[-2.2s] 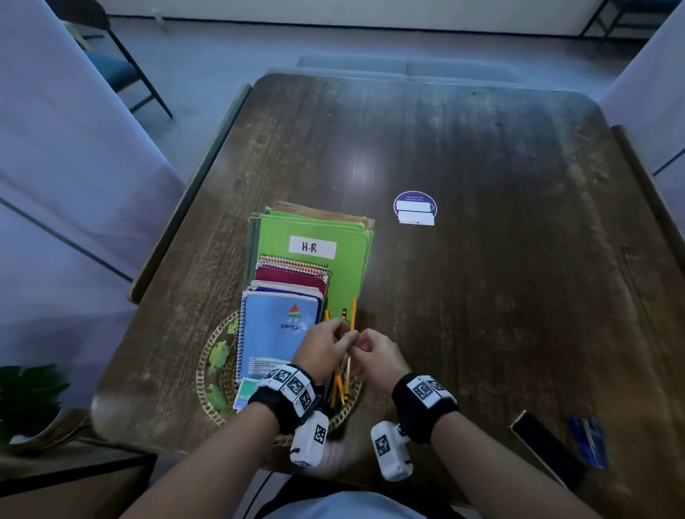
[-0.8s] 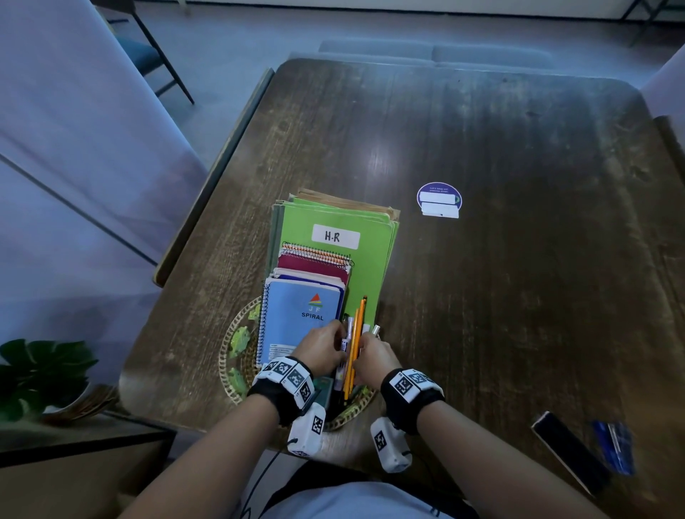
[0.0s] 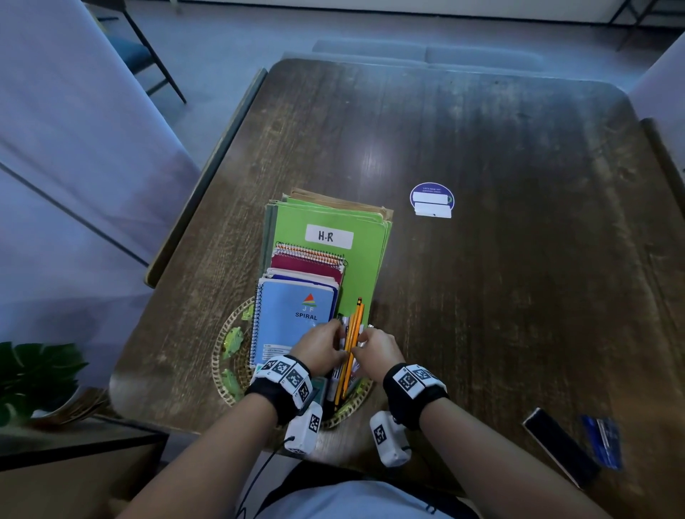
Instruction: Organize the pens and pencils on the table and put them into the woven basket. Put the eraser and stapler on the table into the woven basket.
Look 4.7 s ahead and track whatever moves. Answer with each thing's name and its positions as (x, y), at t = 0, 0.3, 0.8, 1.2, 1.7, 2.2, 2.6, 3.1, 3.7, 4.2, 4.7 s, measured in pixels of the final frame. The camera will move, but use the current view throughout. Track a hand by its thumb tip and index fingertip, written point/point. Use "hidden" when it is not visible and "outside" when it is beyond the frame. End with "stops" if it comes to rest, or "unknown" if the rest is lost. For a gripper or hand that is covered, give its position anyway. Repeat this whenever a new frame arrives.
black rectangular eraser: (561, 446) (561, 446) (561, 446) (565, 444) (569, 442) (559, 442) (533, 412) (378, 347) (291, 352) stops
left hand: (347, 351)/(342, 338) (349, 346)/(346, 338) (379, 347)/(377, 346) (437, 355)/(437, 356) (552, 442)/(563, 415) (530, 437)/(538, 409) (513, 420)/(513, 391) (366, 360)/(367, 330) (277, 350)/(284, 333) (279, 346)/(284, 337) (356, 346)/(351, 350)
right hand: (357, 349)/(358, 347) (361, 343)/(359, 342) (396, 344)/(395, 345) (507, 393)/(504, 391) (568, 462)/(577, 441) (575, 454)/(572, 430) (550, 427)/(551, 403) (393, 361)/(400, 337) (319, 357)/(311, 342) (313, 355)/(309, 347) (378, 355)/(372, 354)

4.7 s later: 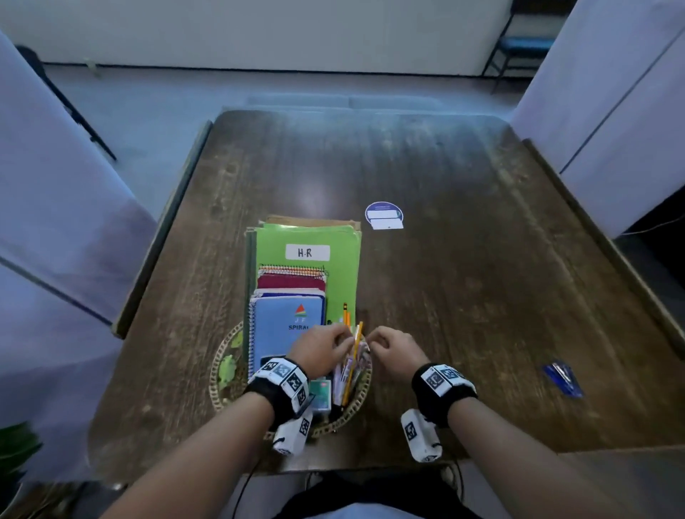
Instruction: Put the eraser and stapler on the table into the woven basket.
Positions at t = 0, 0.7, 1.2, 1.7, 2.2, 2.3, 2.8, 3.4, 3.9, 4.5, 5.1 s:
blue stapler: (562, 379) (560, 372) (548, 383) (496, 359) (346, 356) (324, 366) (299, 387) stops
round woven basket: (290, 376) (290, 376) (290, 376) (290, 376) (290, 376) (290, 376) (290, 376) (290, 376) (294, 377) (295, 371) (355, 290)
left hand: (353, 339)/(347, 344) (530, 373)/(528, 372) (552, 385)/(557, 361) (509, 362)/(506, 347) (356, 371)/(353, 347) (331, 381)/(326, 356) (297, 403)/(294, 377) (253, 333)/(248, 333) (232, 352)/(222, 340) (228, 347)/(231, 342) (297, 269)/(288, 263)
right hand: (372, 343)/(366, 345) (562, 385)/(579, 372) (567, 392)/(562, 379) (516, 369)/(503, 353) (353, 358)/(353, 349) (330, 367)/(332, 359) (298, 390)/(302, 382) (356, 342)/(360, 321) (358, 366)/(357, 350) (364, 358)/(353, 345) (421, 278)/(405, 260)

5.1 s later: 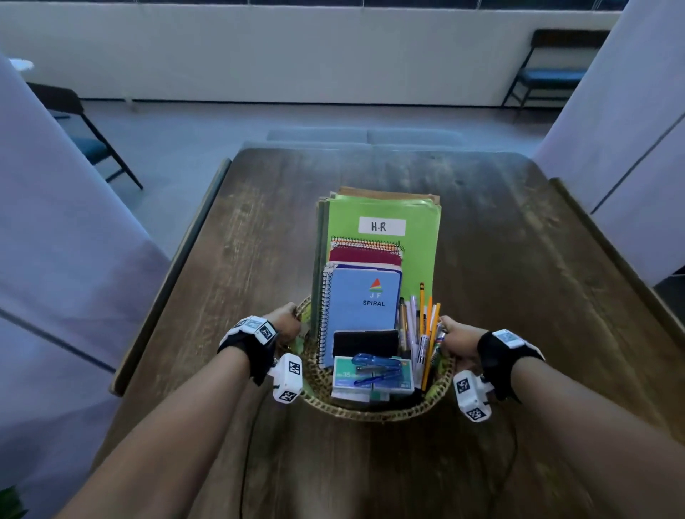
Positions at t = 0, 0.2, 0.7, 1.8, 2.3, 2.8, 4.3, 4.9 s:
blue stapler: (377, 369) (377, 369) (377, 369) (377, 369) (377, 369) (377, 369) (439, 257) (432, 256)
round woven basket: (370, 358) (396, 321) (416, 273) (413, 262) stops
white marker with black cap: hidden (354, 389) (354, 389) (354, 389) (354, 389) (354, 389) (449, 253) (443, 252)
left hand: (308, 331)/(298, 322) (339, 296)/(328, 289) (364, 252)/(358, 249) (366, 251)/(358, 239) (351, 335)/(352, 335) (355, 374)/(349, 382) (436, 260)/(433, 255) (437, 269)/(421, 255)
right hand: (446, 350)/(427, 326) (469, 313)/(449, 293) (468, 254)/(459, 245) (462, 258)/(472, 239) (399, 343)/(398, 348) (370, 390)/(371, 395) (451, 258)/(452, 258) (441, 257)/(442, 252)

